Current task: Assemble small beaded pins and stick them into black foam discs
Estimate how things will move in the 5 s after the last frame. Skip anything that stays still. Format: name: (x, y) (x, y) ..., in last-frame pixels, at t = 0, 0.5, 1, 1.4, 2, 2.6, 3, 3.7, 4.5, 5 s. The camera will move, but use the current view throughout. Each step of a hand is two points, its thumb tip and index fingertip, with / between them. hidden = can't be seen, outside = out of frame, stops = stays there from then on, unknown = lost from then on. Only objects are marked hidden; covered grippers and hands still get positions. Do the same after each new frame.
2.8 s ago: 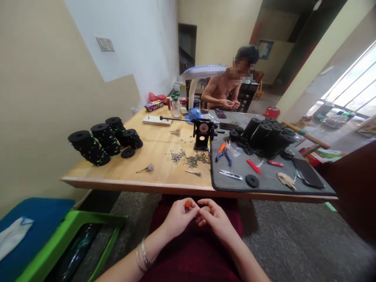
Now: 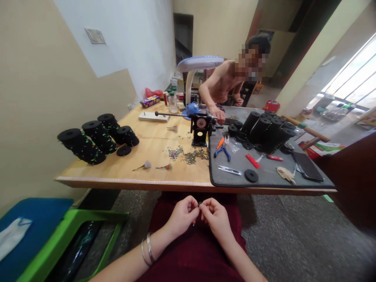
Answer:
left hand: (202, 208)/(196, 210) (202, 209)/(197, 209) (203, 206)/(199, 209) (202, 206)/(198, 208) (200, 208)/(198, 210) (201, 209)/(198, 211) (203, 209)/(199, 212) (203, 210)/(202, 210) (199, 197)/(201, 201) (200, 204)/(200, 205)
right hand: (200, 204)/(202, 209) (200, 204)/(202, 209) (203, 203)/(204, 210) (200, 208)/(202, 216) (199, 209)/(200, 218) (200, 208)/(202, 215) (202, 205)/(203, 210) (207, 201)/(209, 208) (204, 214)/(207, 217) (205, 208)/(208, 214)

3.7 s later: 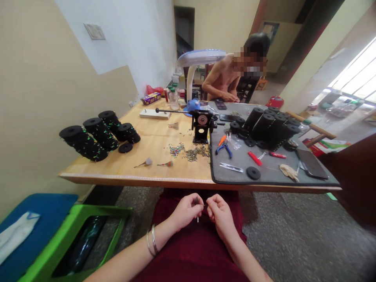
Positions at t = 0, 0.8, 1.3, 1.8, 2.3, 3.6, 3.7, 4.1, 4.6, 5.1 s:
dark-headed pin bundle with white stem: (198, 215) hidden hidden (200, 200) (192, 176) hidden hidden hidden (184, 165) (184, 165)
left hand: (205, 207)/(203, 206) (200, 194)/(202, 198) (202, 201)/(202, 202) (203, 199)/(202, 204) (193, 180)/(194, 179) (191, 161)/(192, 161) (192, 161)/(192, 162) (191, 158)/(193, 160) (201, 204)/(198, 200) (202, 203)/(197, 200)
right hand: (208, 198)/(211, 205) (206, 210)/(209, 213) (206, 204)/(209, 210) (205, 201)/(204, 192) (206, 199)/(209, 205) (211, 199)/(214, 204) (211, 199)/(214, 204) (211, 198)/(212, 204) (201, 207)/(207, 213) (200, 212)/(205, 214)

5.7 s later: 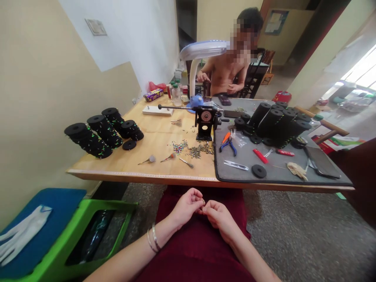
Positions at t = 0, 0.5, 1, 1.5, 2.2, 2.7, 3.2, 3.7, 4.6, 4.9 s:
dark-headed pin bundle with white stem: (187, 163) (187, 163) (187, 163) (187, 163) (187, 163) (187, 163) (187, 163) (187, 163) (190, 165) (196, 166)
left hand: (206, 202)/(201, 198) (204, 202)/(201, 197) (204, 202)/(201, 197) (204, 202)/(201, 198) (205, 204)/(204, 203) (198, 189)/(193, 195) (202, 188)/(198, 195) (197, 192)/(197, 198) (188, 164)/(190, 166) (194, 169)/(194, 172)
right hand: (204, 209)/(209, 212) (204, 208)/(209, 212) (204, 209)/(208, 212) (204, 207)/(209, 211) (204, 206)/(207, 213) (208, 205)/(207, 210) (215, 199)/(211, 192) (198, 201)/(198, 202) (219, 192)/(219, 196) (219, 192)/(220, 195)

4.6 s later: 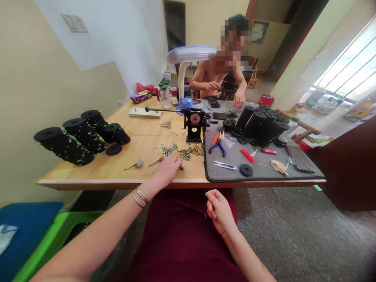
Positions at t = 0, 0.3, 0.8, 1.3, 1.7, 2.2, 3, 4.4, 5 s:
dark-headed pin bundle with white stem: (180, 168) (185, 168) (193, 211) (193, 213) (191, 214) (196, 211) (195, 212) (192, 210) (191, 210)
left hand: (177, 166)/(180, 168) (184, 172)/(183, 174) (198, 202)/(191, 204) (199, 206)/(192, 207) (198, 206)/(193, 207) (200, 203)/(197, 203) (200, 201)/(195, 204) stops
right hand: (208, 192)/(209, 197) (209, 193)/(210, 196) (202, 198)/(204, 203) (196, 200)/(199, 205) (196, 201)/(197, 206) (199, 198)/(201, 203) (199, 199)/(200, 204) (200, 199)/(202, 206) (196, 201)/(198, 209)

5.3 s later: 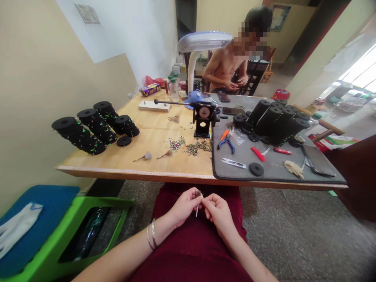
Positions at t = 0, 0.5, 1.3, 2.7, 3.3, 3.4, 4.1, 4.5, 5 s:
dark-headed pin bundle with white stem: (197, 206) (198, 206) (197, 206) (204, 200) (198, 201) (197, 200) (186, 203) (191, 201) (192, 194)
left hand: (206, 196)/(201, 199) (206, 196)/(201, 199) (206, 197)/(201, 199) (205, 200)/(204, 202) (205, 202)/(204, 205) (205, 201)/(205, 204) (197, 193)/(197, 193) (205, 191)/(202, 196) (203, 193)/(200, 198)
right hand: (203, 197)/(205, 206) (203, 197)/(205, 205) (203, 198)/(206, 205) (211, 193)/(213, 200) (207, 195)/(209, 201) (207, 195)/(208, 200) (210, 200)/(213, 202) (208, 198)/(211, 203) (206, 192)/(202, 189)

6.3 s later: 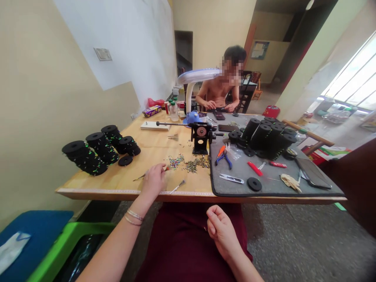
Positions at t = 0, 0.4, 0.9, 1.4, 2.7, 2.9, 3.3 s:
orange-headed pin bundle with thin stem: (166, 168) (192, 209) (197, 215) (197, 214) (191, 212) (192, 213) (195, 217)
left hand: (164, 172)/(167, 167) (196, 213)/(194, 212) (204, 220)/(202, 221) (203, 219)/(201, 219) (200, 215)/(198, 217) (200, 217)/(198, 219) (201, 220)/(199, 223)
right hand: (209, 209)/(210, 216) (207, 212)/(208, 218) (203, 213)/(204, 219) (204, 212)/(205, 219) (201, 215)/(204, 223) (201, 214)/(204, 222) (202, 214)/(204, 219)

